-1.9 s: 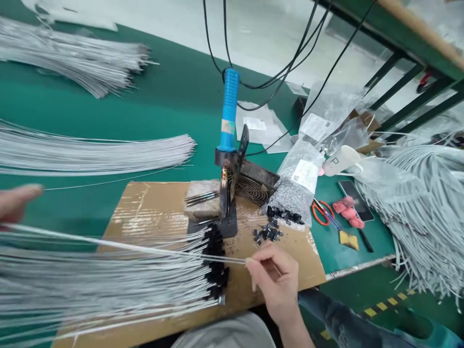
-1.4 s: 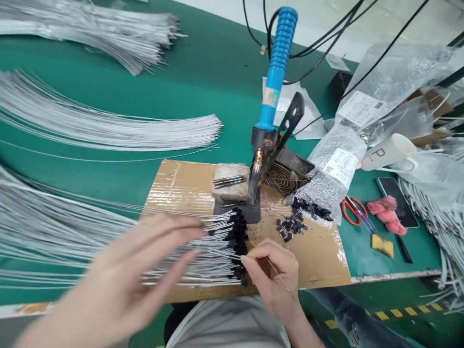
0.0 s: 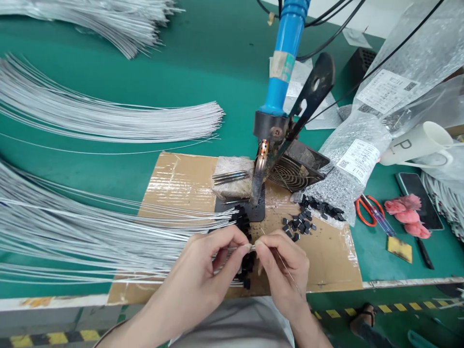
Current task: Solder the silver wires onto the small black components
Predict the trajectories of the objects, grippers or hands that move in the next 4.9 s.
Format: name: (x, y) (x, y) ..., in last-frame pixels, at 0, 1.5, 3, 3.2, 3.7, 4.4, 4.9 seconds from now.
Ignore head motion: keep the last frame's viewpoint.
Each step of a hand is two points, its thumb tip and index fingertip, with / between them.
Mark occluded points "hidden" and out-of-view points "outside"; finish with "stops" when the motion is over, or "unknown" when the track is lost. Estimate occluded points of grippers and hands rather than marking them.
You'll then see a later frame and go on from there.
pair of silver wires: (120, 230) (117, 221) (121, 216) stops
thin solder wire: (289, 274) (279, 248) (285, 245) (287, 247) (287, 246) (284, 248) (281, 249)
left hand: (202, 242)/(200, 259) (195, 231)/(194, 245) (193, 228)/(196, 238) (194, 229)/(195, 238) (192, 230)/(196, 240) (192, 228)/(197, 238) (192, 233)/(198, 240)
right hand: (214, 243)/(207, 252) (208, 233)/(203, 235) (219, 222)/(204, 224) (219, 223)/(204, 225) (209, 226)/(205, 234) (208, 230)/(202, 230) (209, 230)/(204, 235)

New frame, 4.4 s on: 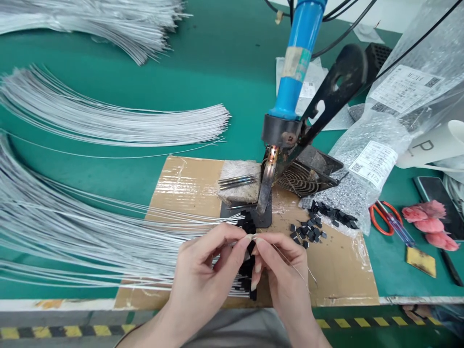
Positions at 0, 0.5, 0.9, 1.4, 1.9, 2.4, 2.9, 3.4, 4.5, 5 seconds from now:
pair of silver wires: (125, 224) (126, 225) (127, 221) (125, 222) (126, 222) (127, 221) (127, 222) (128, 221) (130, 213) (131, 206)
small black component: hidden hidden hidden hidden hidden hidden (295, 233) (265, 238) (259, 232) (257, 221)
thin solder wire: (299, 263) (296, 264) (297, 263) (296, 265) (300, 260) (326, 276) (327, 266) (305, 266) (297, 264) (289, 259)
left hand: (198, 236)/(204, 247) (198, 241)/(204, 250) (200, 243)/(207, 253) (201, 242)/(206, 250) (201, 241)/(206, 251) (198, 237)/(202, 243) (198, 238)/(203, 246) (199, 237)/(203, 243) (209, 231)/(212, 241) (209, 219)/(209, 230)
right hand: (215, 239)/(209, 238) (216, 239)/(211, 245) (218, 240)/(216, 251) (217, 240)/(213, 248) (220, 242)/(214, 247) (247, 229)/(247, 225) (257, 225)/(254, 224) (228, 232)/(226, 231) (250, 233)/(229, 218) (236, 236)/(237, 250)

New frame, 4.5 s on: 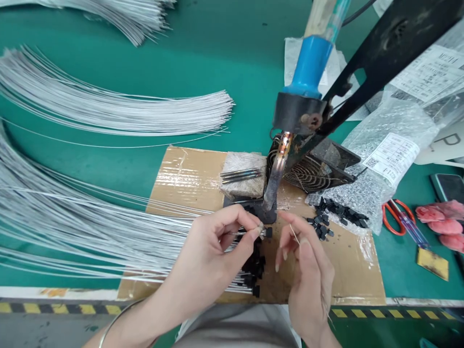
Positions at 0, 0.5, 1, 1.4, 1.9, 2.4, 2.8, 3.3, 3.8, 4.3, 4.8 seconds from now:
pair of silver wires: (129, 208) (130, 200) (129, 196) (128, 195) (128, 196) stops
small black component: (268, 232) (266, 219) stops
thin solder wire: (310, 269) (300, 262) (297, 256) (296, 254) (298, 255) (298, 256) stops
left hand: (213, 228)/(217, 239) (213, 215)/(213, 227) (213, 210)/(213, 221) (213, 209)/(215, 219) (212, 209)/(214, 220) (211, 210)/(213, 220) (209, 210)/(212, 219) (211, 211)/(213, 222) stops
right hand: (258, 232)/(235, 215) (241, 234)/(243, 249) (236, 229)/(242, 246) (239, 229)/(243, 247) (239, 227)/(244, 247) (239, 227)/(242, 247) (238, 228)/(241, 245) (235, 230)/(239, 246) (235, 229)/(239, 245) (233, 231)/(237, 245) (231, 232)/(237, 243)

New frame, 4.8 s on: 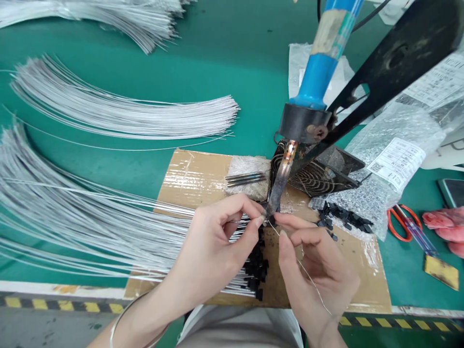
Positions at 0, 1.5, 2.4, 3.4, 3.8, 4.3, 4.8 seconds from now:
thin solder wire: (300, 264) (300, 267) (300, 268) (302, 271) (302, 271) (303, 272) (304, 274)

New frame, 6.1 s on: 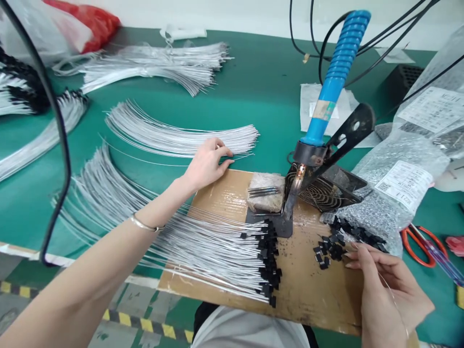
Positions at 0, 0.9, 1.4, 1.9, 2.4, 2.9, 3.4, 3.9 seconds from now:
thin solder wire: (384, 283) (377, 279) (366, 268) (356, 258) (367, 270) (369, 272) (375, 277) (327, 310)
pair of silver wires: hidden hidden hidden (170, 150) (170, 159) (181, 159) (162, 157) (167, 208)
left hand: (186, 156)/(187, 155) (163, 135)/(164, 140) (184, 157)/(182, 151) (162, 140)/(170, 137) (175, 165)/(179, 168) (204, 163)/(202, 157) (174, 158)/(174, 168) (204, 252)/(193, 269)

